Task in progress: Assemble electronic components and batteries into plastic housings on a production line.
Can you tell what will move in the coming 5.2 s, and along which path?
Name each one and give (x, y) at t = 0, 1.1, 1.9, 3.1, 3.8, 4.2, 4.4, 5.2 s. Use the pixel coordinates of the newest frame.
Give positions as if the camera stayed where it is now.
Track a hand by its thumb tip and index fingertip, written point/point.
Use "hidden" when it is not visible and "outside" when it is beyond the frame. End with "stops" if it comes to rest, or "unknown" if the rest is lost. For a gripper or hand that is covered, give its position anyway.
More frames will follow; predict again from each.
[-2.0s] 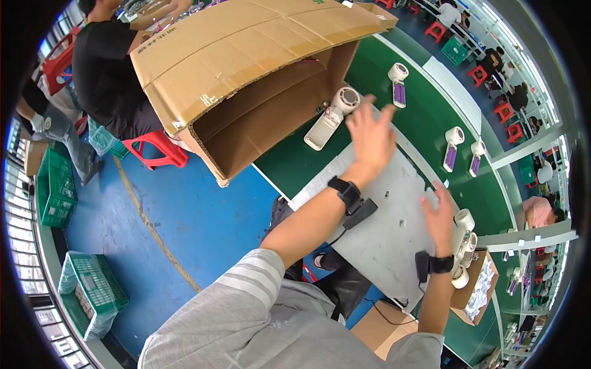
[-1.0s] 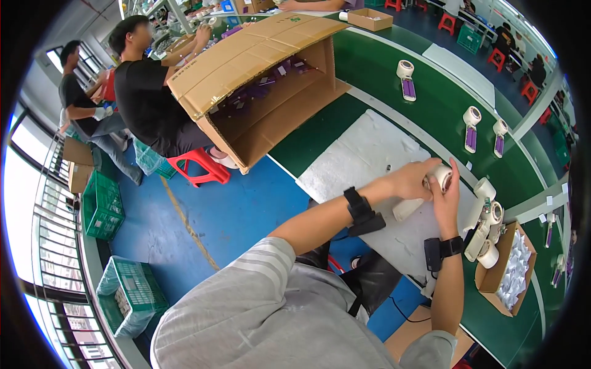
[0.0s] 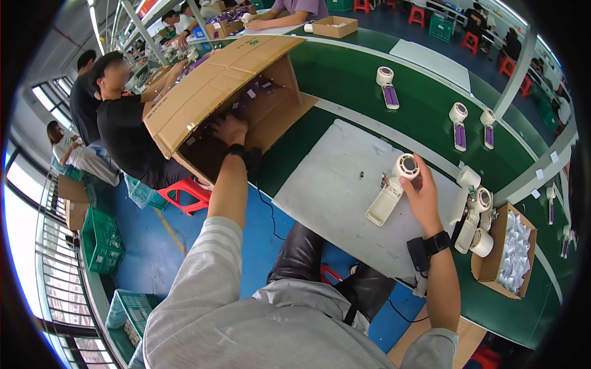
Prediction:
purple two-cell battery pack: hidden hidden hidden (416, 195) (409, 203) (406, 204) (407, 206) (412, 200)
small green circuit board: hidden (374, 174) (384, 177) (385, 178) (393, 183) (388, 186) (392, 184) (385, 172)
left hand: (241, 121)/(225, 112) (217, 100)/(215, 97) (375, 146)/(379, 130) (386, 187)/(389, 183) (389, 190)/(394, 186) (382, 186)/(392, 186) (387, 191)/(396, 188) (396, 187)/(394, 186)
right hand: (404, 179)/(415, 154) (387, 175)/(404, 151) (400, 164)/(400, 164) (403, 192)/(408, 185) (395, 200)/(396, 193) (395, 201)/(396, 196) (398, 201)/(398, 192) (402, 190)/(402, 184)

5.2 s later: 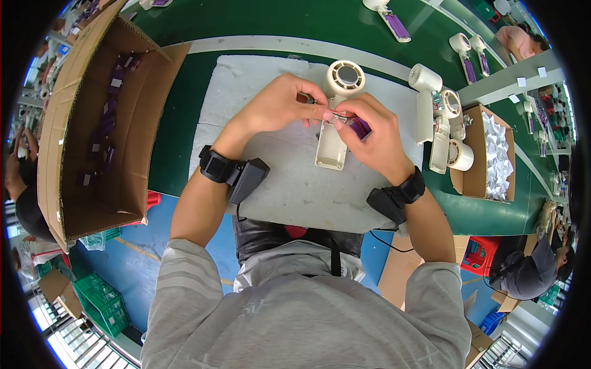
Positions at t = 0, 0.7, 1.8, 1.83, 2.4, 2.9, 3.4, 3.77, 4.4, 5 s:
cream handheld fan housing: (337, 115) (339, 118) (339, 118) (339, 118) (339, 118) (339, 118) (340, 118) (341, 118) (342, 118) (330, 103)
small green circuit board: (309, 101) (320, 101) (338, 105) (337, 105) (342, 109) (344, 109) (340, 116) (341, 113) (339, 116) (331, 102)
left hand: (331, 117)/(327, 114) (320, 122)/(330, 101) (323, 116)/(342, 96) (323, 115)/(343, 95) (322, 117)/(334, 103) (324, 116)/(337, 106) (325, 123)/(341, 108) (328, 120)/(343, 107) (327, 115)/(345, 111) (320, 111)/(338, 96)
right hand: (341, 119)/(339, 110) (339, 121)/(335, 114) (340, 116)/(347, 94) (340, 116)/(347, 94) (339, 117)/(344, 97) (340, 116)/(345, 99) (345, 121)/(347, 110) (346, 119)/(348, 107) (348, 119)/(353, 108) (358, 122)/(365, 100)

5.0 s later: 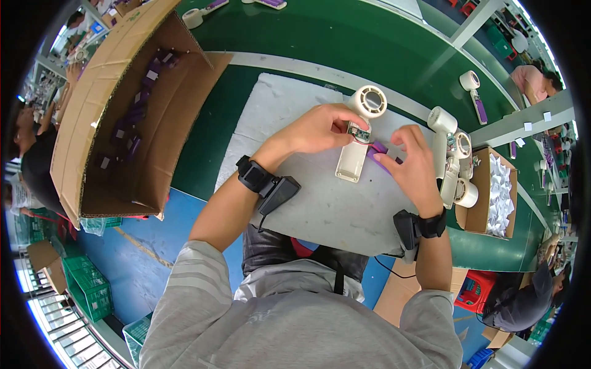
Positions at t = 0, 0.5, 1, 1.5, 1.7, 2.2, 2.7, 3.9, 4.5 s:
cream handheld fan housing: (359, 135) (353, 133) (351, 132) (349, 127) (350, 126) (347, 123) (338, 122) (358, 127) (356, 128)
purple two-cell battery pack: (380, 155) (373, 152) (373, 152) (364, 144) (376, 152) (366, 143) (372, 160) (358, 161) (351, 157)
small green circuit board: (359, 134) (350, 132) (346, 132) (345, 125) (348, 124) (345, 121) (331, 120) (357, 131) (357, 132)
left hand: (348, 140)/(366, 129) (336, 139)/(352, 127) (335, 137)/(349, 125) (334, 129)/(349, 118) (337, 127)/(352, 117) (334, 124)/(346, 112) (323, 123)/(334, 111) (352, 134)/(360, 123) (345, 133)/(357, 125)
right hand: (381, 155)/(390, 135) (380, 166)/(384, 166) (379, 167)/(383, 165) (371, 156)/(375, 157) (394, 150)/(398, 151) (365, 150)/(374, 131) (362, 150)/(356, 128) (354, 187)/(362, 140) (352, 183)/(355, 152)

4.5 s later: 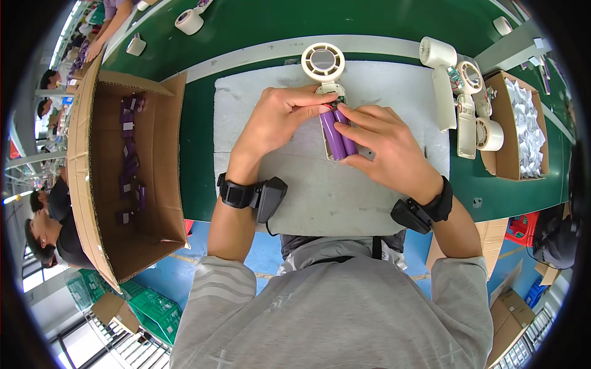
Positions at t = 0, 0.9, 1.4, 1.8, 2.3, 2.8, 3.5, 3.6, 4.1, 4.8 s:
cream handheld fan housing: (331, 101) (343, 98) (353, 95) (354, 90) (355, 94) (356, 88) (369, 80) (371, 80) (369, 78) (377, 44)
purple two-cell battery pack: (338, 134) (346, 131) (353, 127) (354, 121) (354, 125) (356, 118) (368, 109) (371, 110) (371, 107) (381, 65)
left hand: (325, 108)/(335, 93) (334, 126)/(340, 94) (338, 129)/(342, 96) (340, 128)/(343, 94) (340, 126)/(343, 94) (341, 127)/(344, 94) (345, 121)/(347, 88) (344, 119)/(346, 87) (344, 119)/(348, 87) (345, 95)/(342, 65)
right hand: (351, 160)/(341, 127) (350, 155)/(347, 130) (350, 151)/(351, 126) (347, 147)/(348, 111) (346, 153)/(344, 109) (343, 151)/(341, 99) (347, 146)/(343, 96) (347, 141)/(343, 94) (349, 138)/(344, 100) (362, 94)/(361, 53)

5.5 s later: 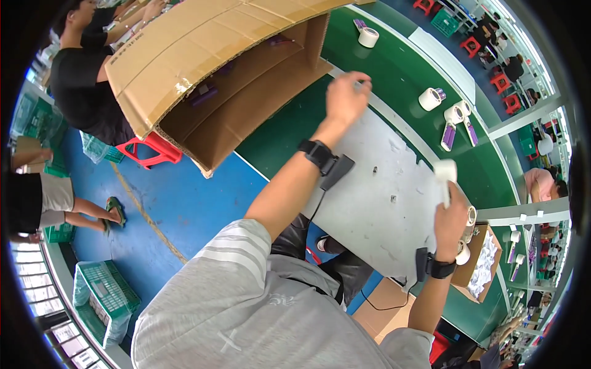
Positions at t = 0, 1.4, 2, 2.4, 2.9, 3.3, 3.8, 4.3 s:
cream handheld fan housing: (444, 183) (416, 181) (422, 187) stops
purple two-cell battery pack: hidden (432, 191) (419, 204) (418, 202) (414, 203) (413, 203) (430, 202) (427, 204)
small green circuit board: hidden (415, 180) (409, 182) (407, 182) (406, 187) (409, 182) (408, 181) hidden
left hand: (366, 84)/(364, 79) (403, 187)/(410, 173) (401, 192)/(403, 182) (401, 193)/(405, 186) (396, 184)/(403, 184) (404, 193)/(406, 188) (407, 195)/(406, 188) (412, 184)/(408, 181)
right hand: (442, 207)/(451, 183) (426, 184)/(431, 175) (409, 196)/(419, 192) (406, 195)/(413, 191) (401, 200)/(410, 192) (402, 199)/(411, 192) (419, 191)/(427, 182) (413, 195)/(414, 191)

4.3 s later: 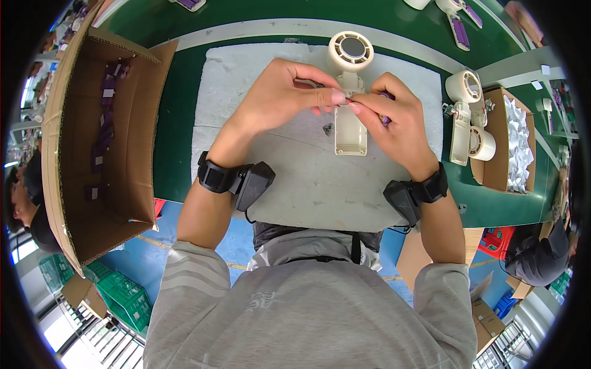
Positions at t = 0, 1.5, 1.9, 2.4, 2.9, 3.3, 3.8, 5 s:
purple two-cell battery pack: (386, 106) (374, 116) (374, 116) (372, 117) (373, 116) (379, 107) (380, 103) (386, 110)
small green circuit board: hidden (335, 91) (339, 94) (341, 90) (343, 91) (349, 90) (354, 91) (352, 98)
left hand: (341, 95)/(338, 92) (329, 107)/(343, 84) (330, 106)/(345, 83) (328, 104)/(344, 82) (329, 104)/(346, 80) (333, 103)/(350, 80) (335, 99)/(344, 83) (339, 108)/(351, 90)
right hand: (356, 106)/(354, 98) (348, 114)/(350, 107) (348, 114)/(349, 108) (347, 114)/(347, 108) (346, 114)/(347, 109) (351, 100)/(359, 82) (351, 100)/(361, 79) (359, 107)/(359, 92)

